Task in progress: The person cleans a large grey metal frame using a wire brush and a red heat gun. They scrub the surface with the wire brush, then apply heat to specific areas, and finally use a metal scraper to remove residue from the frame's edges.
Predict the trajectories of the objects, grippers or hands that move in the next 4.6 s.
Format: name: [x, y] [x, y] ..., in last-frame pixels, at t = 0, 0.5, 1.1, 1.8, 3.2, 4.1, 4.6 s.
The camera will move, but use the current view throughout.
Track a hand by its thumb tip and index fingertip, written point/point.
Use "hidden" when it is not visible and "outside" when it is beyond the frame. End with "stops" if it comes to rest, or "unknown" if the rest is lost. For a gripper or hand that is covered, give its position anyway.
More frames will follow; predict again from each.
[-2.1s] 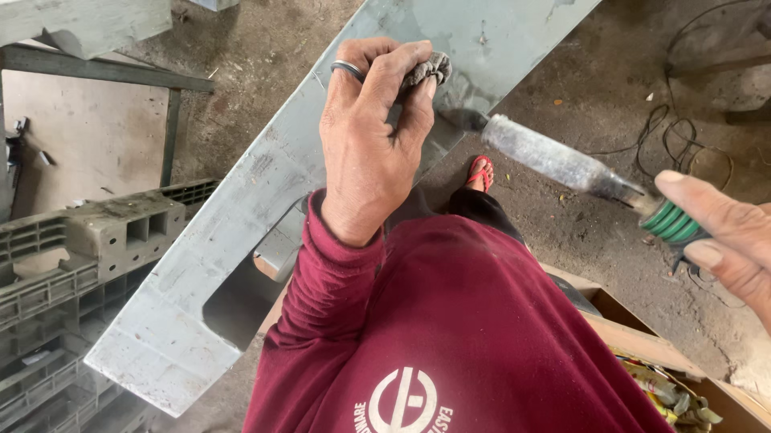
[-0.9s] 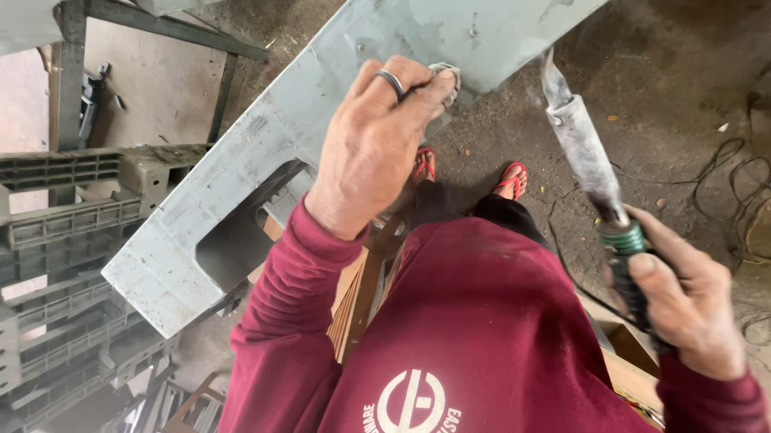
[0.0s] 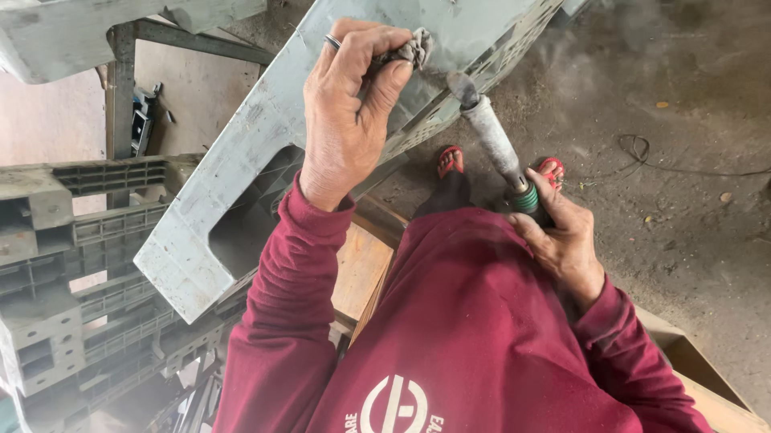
soldering iron with green handle: [512, 174] [504, 161] [525, 170] [593, 164] [481, 187] [537, 195] [457, 194]
small grey scrubbing wad: [416, 49] [425, 61] [423, 61] [459, 87] [455, 167] [466, 187] hidden
left hand: [411, 64]/[401, 48] [420, 74]/[408, 57] [416, 77]/[409, 59] [459, 113]/[460, 94] [447, 157]/[451, 153] [475, 183]/[464, 178] [336, 194]/[323, 231]
right hand: [514, 217]/[531, 171] [498, 201]/[523, 155] [528, 210]/[541, 166] [588, 219]/[597, 174] [497, 222]/[485, 181] [560, 231]/[549, 188] [486, 212]/[472, 183]

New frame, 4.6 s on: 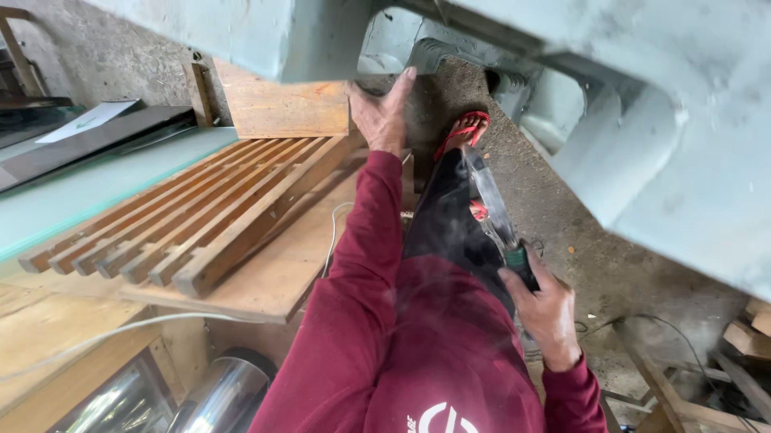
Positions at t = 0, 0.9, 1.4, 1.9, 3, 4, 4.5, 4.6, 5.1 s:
soldering iron with green handle: [502, 229] [527, 191] [691, 353] outside outside outside outside stops
small grey scrubbing wad: hidden hidden [586, 267] outside outside outside hidden hidden hidden
left hand: [414, 68]/[345, 70] [430, 146]/[427, 142] [585, 278]/[592, 254] outside outside outside outside outside outside
right hand: [504, 271]/[523, 240] [533, 254]/[541, 229] [649, 382]/[672, 363] outside outside outside unknown

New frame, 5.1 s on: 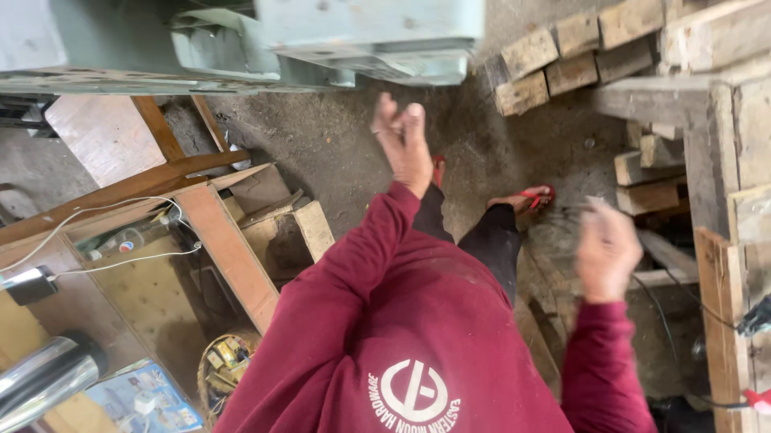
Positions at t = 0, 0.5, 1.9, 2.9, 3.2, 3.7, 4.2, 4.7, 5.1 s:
large grey plastic pallet frame: [229, 42] [277, 42] outside [256, 77] [404, 15] stops
red heat gun: [759, 403] [759, 403] [759, 403] [759, 403] [759, 403] [759, 403] [759, 403] outside [761, 423]
left hand: [417, 108]/[390, 91] [345, 67]/[362, 58] [359, 73]/[345, 48] [285, 33]/[292, 31] [326, 99]/[331, 95] [433, 171]/[442, 128] [670, 328]/[732, 320] [731, 347]/[746, 338] [619, 274]/[631, 263]
right hand: [589, 216]/[595, 202] [483, 57]/[452, 32] outside/[438, 2] [357, 124]/[353, 131] [355, 124]/[354, 128] [443, 142]/[440, 142] [701, 321]/[711, 320] outside outside

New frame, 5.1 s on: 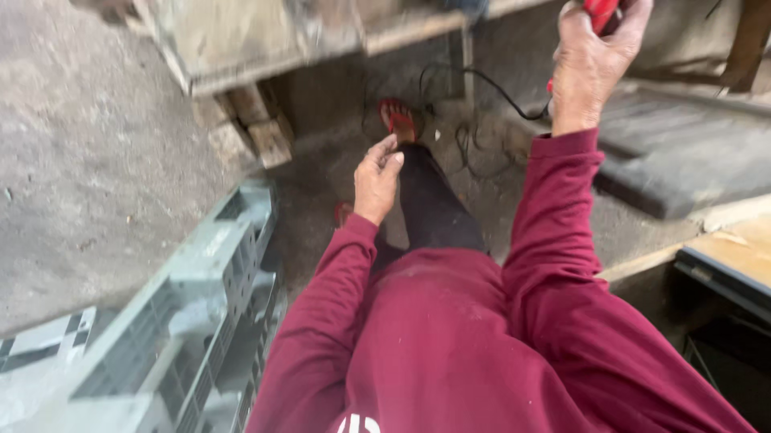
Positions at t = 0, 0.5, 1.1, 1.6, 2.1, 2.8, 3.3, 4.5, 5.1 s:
large grey plastic pallet frame: [175, 337] [175, 337] [175, 337] outside [252, 412] [211, 390] [203, 386] [238, 401] [240, 400]
red heat gun: [600, 14] [485, 322] [307, 377] [220, 431] [199, 429] [187, 432] outside outside outside
left hand: [400, 158]/[394, 136] [431, 332]/[434, 312] [282, 402]/[274, 410] [239, 430]/outside [261, 390]/[256, 393] [225, 418]/outside [230, 416]/outside outside/[236, 420] [235, 408]/[240, 414]
right hand: [575, 12]/outside [452, 401]/[442, 359] [334, 405]/[338, 399] outside outside outside outside stops

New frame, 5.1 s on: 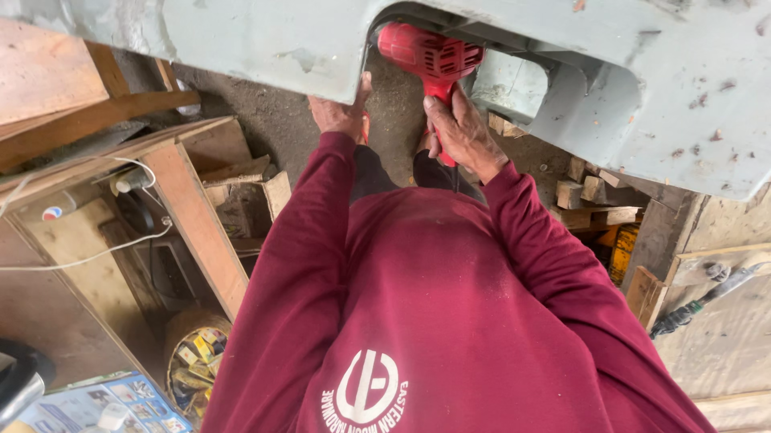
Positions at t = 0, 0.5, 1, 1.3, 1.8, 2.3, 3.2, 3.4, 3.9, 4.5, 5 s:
large grey plastic pallet frame: [301, 36] [272, 33] [279, 33] [289, 36] [293, 39] [263, 1] outside outside outside outside outside
red heat gun: [434, 58] [431, 54] [430, 57] [436, 60] [429, 61] [407, 74] [407, 98] [410, 101] [412, 104] [414, 104] [421, 106]
left hand: [370, 80]/[337, 69] [367, 77]/[350, 72] [327, 70]/[326, 65] [353, 76]/[316, 64] [328, 72]/[322, 68] [354, 103]/[350, 87] [320, 60]/[327, 51] [344, 79]/[336, 58] [347, 77]/[333, 54] [347, 65]/[342, 45] [342, 78]/[332, 65]
right hand: [429, 99]/[428, 78] [427, 97]/[428, 83] [426, 99]/[425, 77] [426, 103]/[425, 97] [416, 105]/[416, 94] [402, 118]/[414, 84] [389, 136]/[405, 114] [391, 138]/[406, 121] [390, 135]/[404, 123] [391, 135]/[403, 127] [397, 136]/[402, 132]

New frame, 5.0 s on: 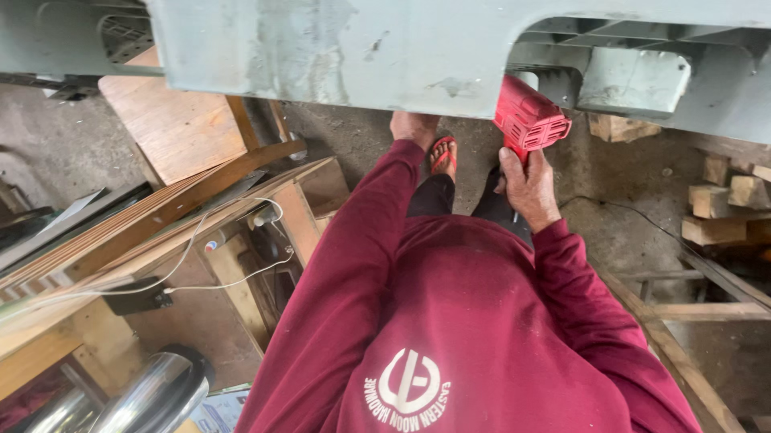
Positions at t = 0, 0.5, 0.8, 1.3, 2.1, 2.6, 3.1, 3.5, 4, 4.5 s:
large grey plastic pallet frame: [343, 51] [336, 57] [331, 62] [332, 67] [383, 85] [421, 77] [441, 52] [466, 55] [465, 62] [462, 64]
red heat gun: [528, 118] [532, 110] [524, 111] [525, 105] [543, 88] [556, 81] [551, 74] [542, 77] stops
left hand: [440, 106]/[428, 96] [426, 109]/[419, 105] [431, 115]/[426, 102] [398, 103]/[417, 90] [453, 118]/[435, 105] [452, 112]/[433, 103] [453, 114]/[423, 90] [446, 105]/[427, 76] stops
right hand: [505, 151]/[508, 146] [518, 149]/[517, 146] [511, 149]/[511, 144] [513, 146]/[516, 138] [528, 127]/[531, 127] [525, 117]/[526, 118] [533, 116]/[532, 111] [530, 123]/[533, 105] stops

